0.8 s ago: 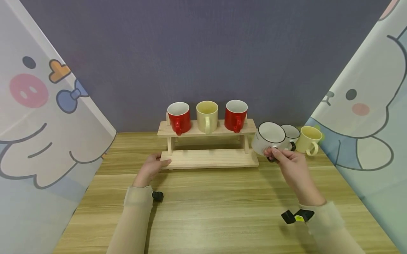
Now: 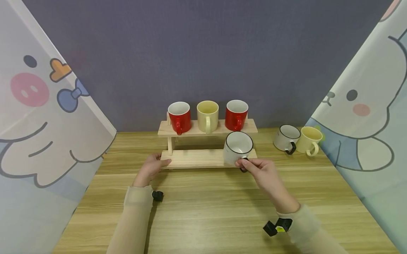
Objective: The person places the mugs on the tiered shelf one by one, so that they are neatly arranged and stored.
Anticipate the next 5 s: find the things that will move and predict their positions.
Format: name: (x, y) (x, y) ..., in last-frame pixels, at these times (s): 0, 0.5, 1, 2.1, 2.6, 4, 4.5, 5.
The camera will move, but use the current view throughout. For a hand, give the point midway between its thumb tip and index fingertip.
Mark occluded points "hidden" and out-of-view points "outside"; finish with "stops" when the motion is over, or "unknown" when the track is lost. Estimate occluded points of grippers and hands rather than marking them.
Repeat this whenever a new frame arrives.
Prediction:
white mug with black rim and handle: (238, 149) (213, 152) (191, 153) (181, 150) stops
right hand: (240, 164) (214, 167) (189, 169) (172, 165) (173, 167) (223, 151) (246, 145) (265, 142)

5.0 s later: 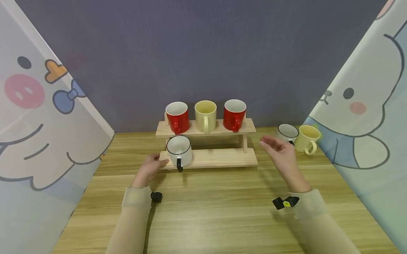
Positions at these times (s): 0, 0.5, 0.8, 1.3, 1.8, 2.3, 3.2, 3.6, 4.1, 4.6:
white mug with black rim and handle: (286, 135) (286, 135) (286, 135) (286, 135) (286, 135) (285, 137) (284, 136) (284, 134) (280, 133) (276, 137)
right hand: (264, 141) (280, 139) (291, 138) (299, 138) (295, 142) (291, 143) (287, 141) (286, 140) (283, 140) (279, 146)

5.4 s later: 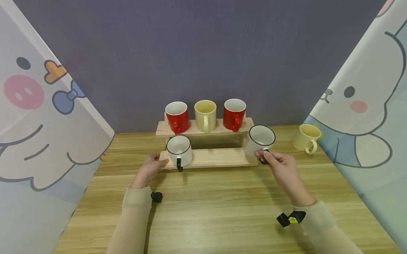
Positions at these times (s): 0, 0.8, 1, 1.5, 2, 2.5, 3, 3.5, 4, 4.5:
white mug with black rim and handle: (260, 142) (240, 149) (235, 149) (222, 150) (213, 150) (209, 150) stops
right hand: (264, 154) (243, 163) (237, 164) (223, 163) (211, 163) (204, 162) (200, 162) (201, 164) (212, 161) (235, 151)

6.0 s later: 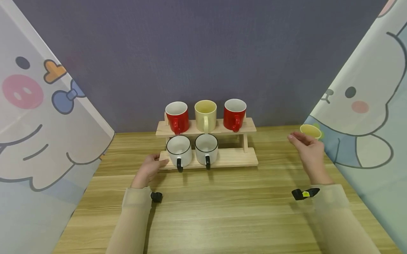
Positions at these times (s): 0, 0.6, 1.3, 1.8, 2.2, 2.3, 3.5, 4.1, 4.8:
pale yellow mug: (309, 134) (309, 134) (309, 134) (309, 134) (307, 138) (308, 138) (300, 136) (288, 136) (266, 141)
right hand: (296, 135) (319, 136) (325, 143) (318, 146) (314, 144) (314, 144) (304, 141) (291, 144) (270, 152)

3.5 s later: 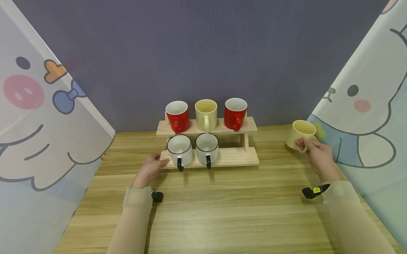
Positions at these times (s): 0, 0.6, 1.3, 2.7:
pale yellow mug: (301, 135) (289, 136) (266, 141) (240, 149)
right hand: (305, 140) (292, 143) (271, 152) (241, 158)

